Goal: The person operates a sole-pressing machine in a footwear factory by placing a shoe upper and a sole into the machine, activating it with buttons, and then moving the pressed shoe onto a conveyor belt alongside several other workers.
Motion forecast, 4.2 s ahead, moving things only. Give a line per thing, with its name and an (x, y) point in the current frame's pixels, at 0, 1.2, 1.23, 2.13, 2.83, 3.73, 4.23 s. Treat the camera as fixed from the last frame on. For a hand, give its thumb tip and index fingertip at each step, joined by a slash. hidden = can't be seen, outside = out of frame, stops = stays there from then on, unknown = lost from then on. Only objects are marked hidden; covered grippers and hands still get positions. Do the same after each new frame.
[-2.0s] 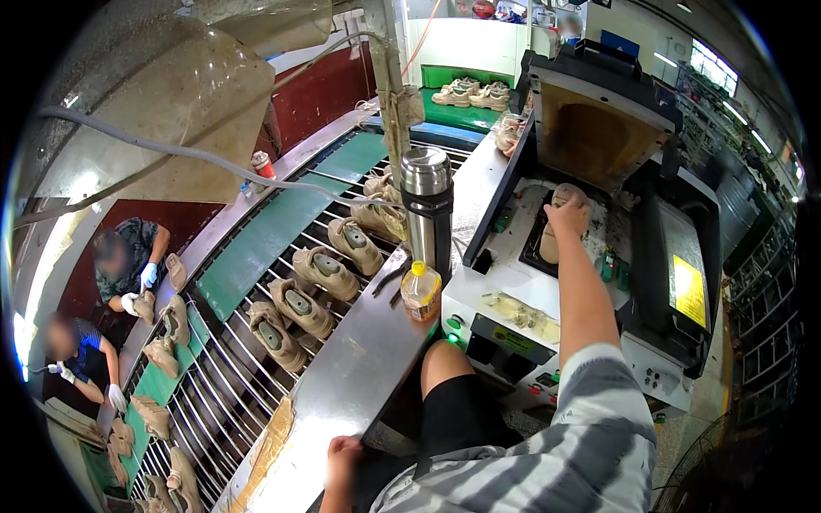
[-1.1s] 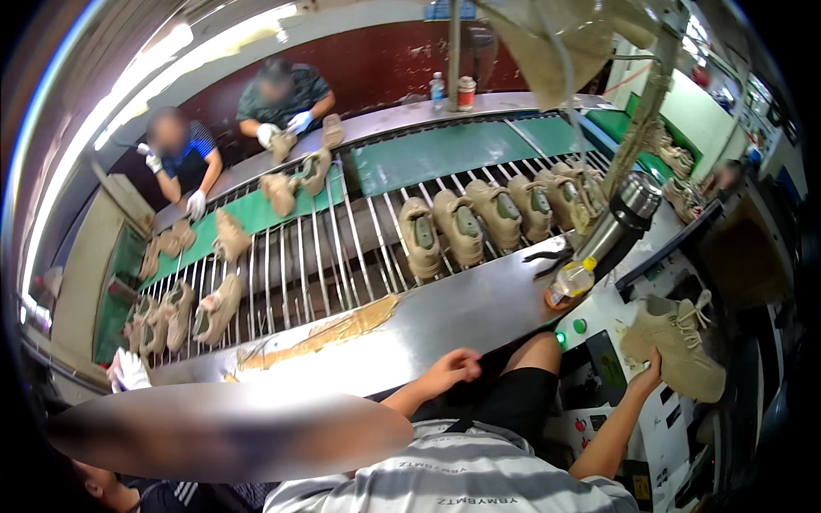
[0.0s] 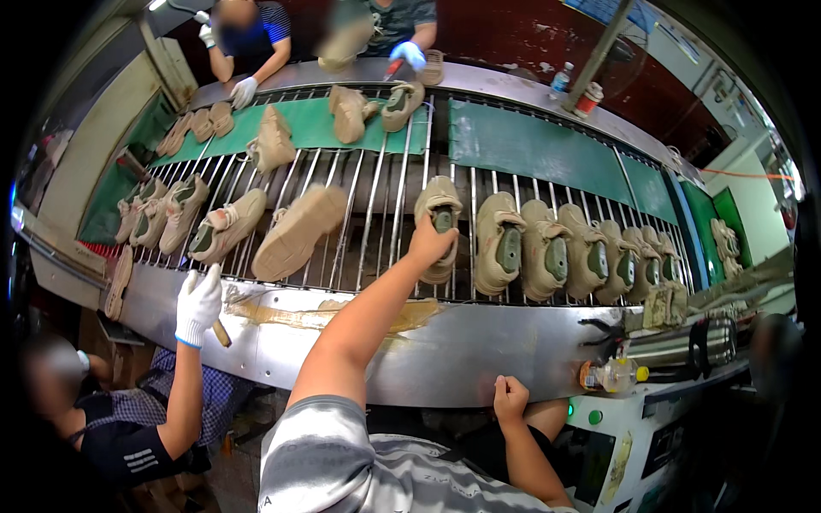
beige sneaker on a green last: (299, 231) (330, 381) (343, 407) (690, 449) (684, 448) hidden hidden
beige sneaker on a green last: hidden hidden hidden outside outside outside (550, 479)
left hand: (454, 232)/(430, 213) (300, 398)/(310, 366) (316, 414)/(326, 379) (395, 360)/(398, 374) (572, 434)/(570, 418) (488, 426)/(492, 418) (483, 486)/(529, 447)
right hand: (500, 377)/(500, 386) (387, 423)/(391, 390) (392, 437)/(397, 406) (696, 440)/(705, 450) outside/(637, 512) outside outside/(543, 478)

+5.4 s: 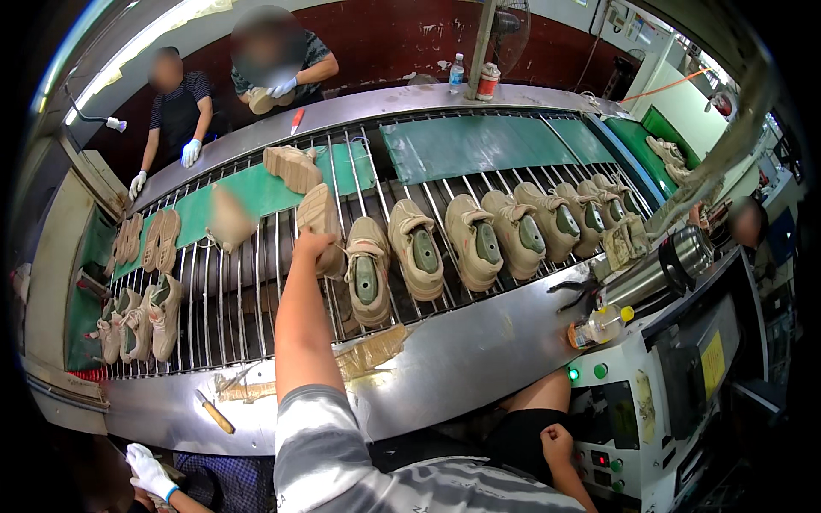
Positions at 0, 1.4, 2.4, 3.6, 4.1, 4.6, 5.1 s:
beige sneaker on a green last: (319, 228) (652, 483) (708, 455) (703, 469) hidden hidden hidden
beige sneaker on a green last: (293, 167) (293, 167) (293, 167) (293, 167) (293, 167) (314, 159) (296, 171)
left hand: (332, 238)/(307, 227) (543, 462)/(527, 466) (539, 450)/(530, 459) (517, 408)/(520, 407) (346, 272)/(347, 270) (346, 178)/(341, 164) (302, 186)/(282, 181)
right hand: (544, 434)/(545, 435) (650, 501)/(652, 478) (711, 443)/(717, 449) (555, 484)/(559, 478) (501, 385)/(502, 383) (487, 380)/(490, 378) (481, 382)/(485, 382)

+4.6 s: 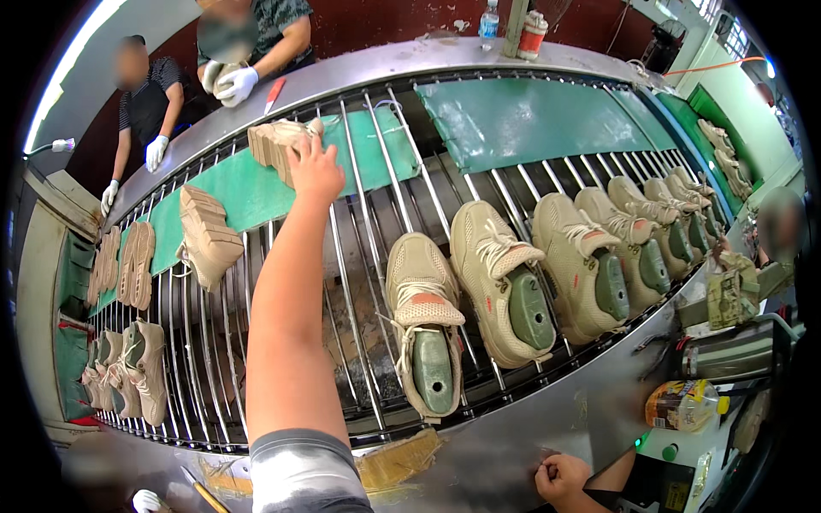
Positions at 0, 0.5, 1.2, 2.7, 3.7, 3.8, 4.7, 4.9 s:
beige sneaker on a green last: (282, 147) (263, 165) outside outside outside outside outside outside
left hand: (336, 169)/(327, 149) (271, 189)/(246, 183) outside outside outside outside outside outside
right hand: (543, 465)/(547, 464) (536, 469)/(541, 471) outside outside outside outside outside outside/(607, 498)

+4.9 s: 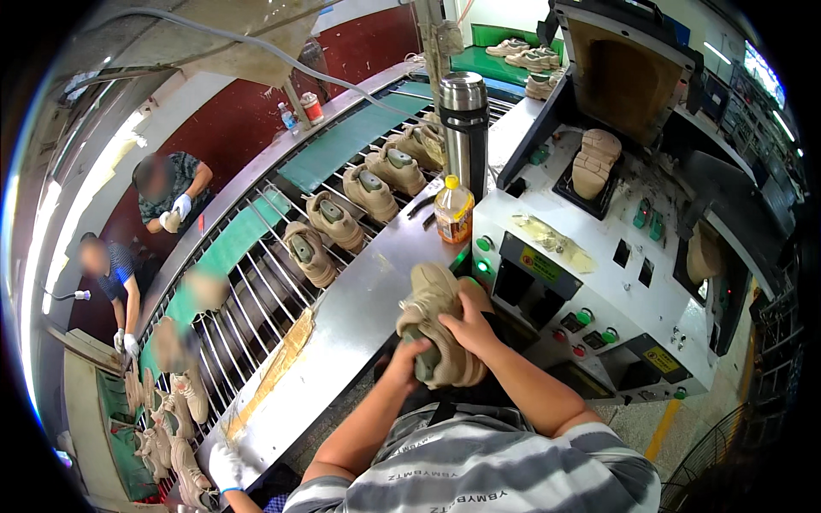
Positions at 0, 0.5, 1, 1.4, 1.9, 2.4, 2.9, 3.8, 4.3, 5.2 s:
beige sneaker on a green last: (595, 163) (595, 163) (595, 163) (612, 154) (472, 201) (273, 287) (298, 290) (296, 276) (296, 260) (296, 260)
beige sneaker on a green last: (703, 253) (703, 253) (703, 253) (703, 253) (703, 253) (703, 253) (703, 253) (703, 253) (703, 253) (707, 232)
beige sneaker on a green last: (439, 326) (369, 289) (369, 289) (369, 289) (369, 289) (367, 294) (364, 296) (599, 151) (590, 159) hidden
left hand: (422, 337)/(432, 327) (334, 348)/(339, 347) (346, 364)/(349, 364) (350, 362)/(353, 361) (349, 315)/(357, 296) (265, 304)/(259, 295) (292, 272)/(279, 273) (280, 277)/(273, 279) (446, 298)/(438, 284) (376, 352)/(379, 347)
right hand: (439, 315)/(458, 293) (449, 281)/(448, 270) (578, 152)/(612, 146) (593, 173)/(626, 169) (484, 233)/(478, 217) (382, 310)/(397, 279) (384, 311)/(393, 286) (602, 152)/(621, 146) (598, 208)/(607, 198) (703, 238)/(724, 246)

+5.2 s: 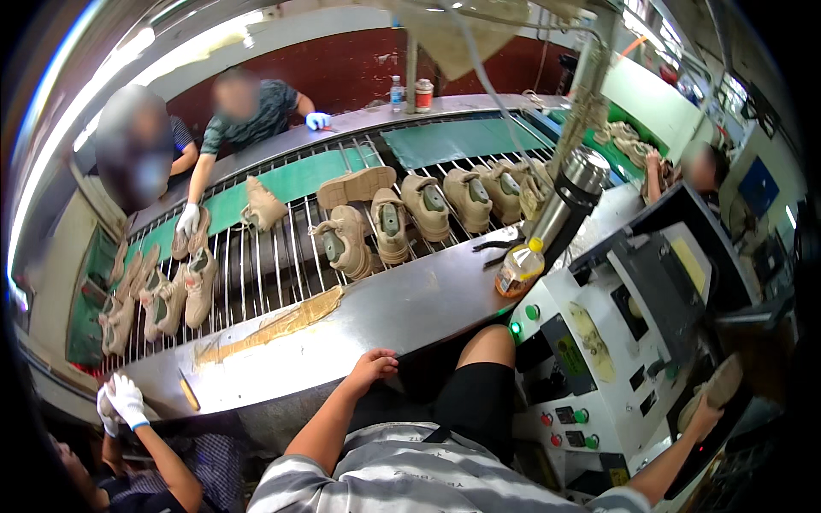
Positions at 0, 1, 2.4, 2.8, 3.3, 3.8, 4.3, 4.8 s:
beige sneaker on a green last: (712, 391) (353, 301) (298, 251) stops
beige sneaker on a green last: (355, 187) (355, 187) (355, 187) (363, 168) (306, 221) (588, 415) (699, 465) (708, 404)
left hand: (391, 359)/(394, 355) (302, 331)/(326, 310) (336, 200)/(346, 184) (347, 188)/(361, 165) (269, 258)/(272, 228) (477, 416)/(500, 409) (497, 420)/(500, 418) (502, 413)/(504, 411)
right hand: (707, 394)/(719, 409) (480, 397)/(481, 361) (480, 356)/(482, 357) (484, 356)/(486, 359) (471, 364)/(474, 364) (565, 421)/(548, 357) (687, 475)/(699, 462) (709, 390)/(728, 390)

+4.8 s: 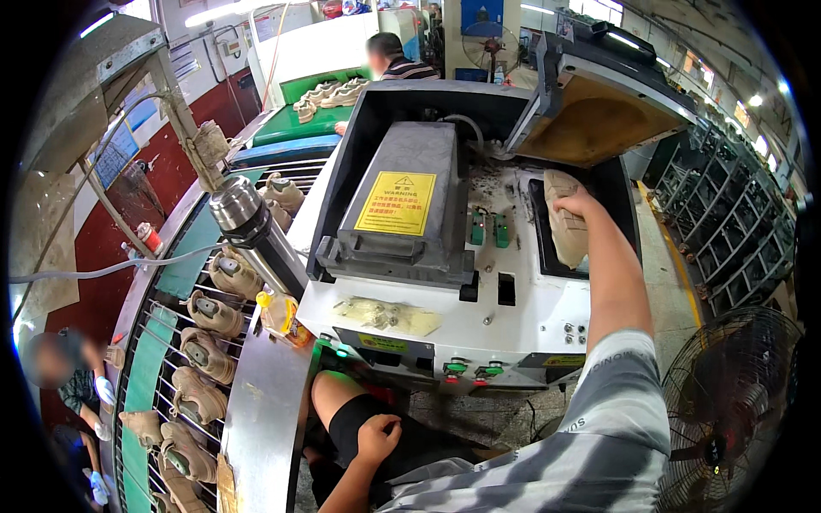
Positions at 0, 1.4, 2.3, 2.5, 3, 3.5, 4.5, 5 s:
beige sneaker on a green last: hidden (398, 205) (398, 205) (398, 205) (398, 205) (441, 186) (265, 340) outside
beige sneaker on a green last: (566, 218) (543, 261) (543, 261) (543, 261) hidden hidden hidden hidden
beige sneaker on a green last: (180, 489) (180, 489) (180, 489) (180, 489) (181, 481) (183, 503) (260, 461) (267, 458)
left hand: (396, 423)/(396, 419) (491, 374)/(493, 372) (452, 388)/(451, 388) (303, 432)/(302, 434) (209, 499)/(183, 488) outside/(177, 508) (233, 437)/(226, 420) outside
right hand: (558, 201)/(579, 178) (609, 349)/(599, 358) (581, 388)/(579, 398) (469, 426)/(471, 423) (367, 219)/(370, 206) (420, 181)/(447, 164) (288, 374)/(284, 347) (271, 447)/(256, 414)

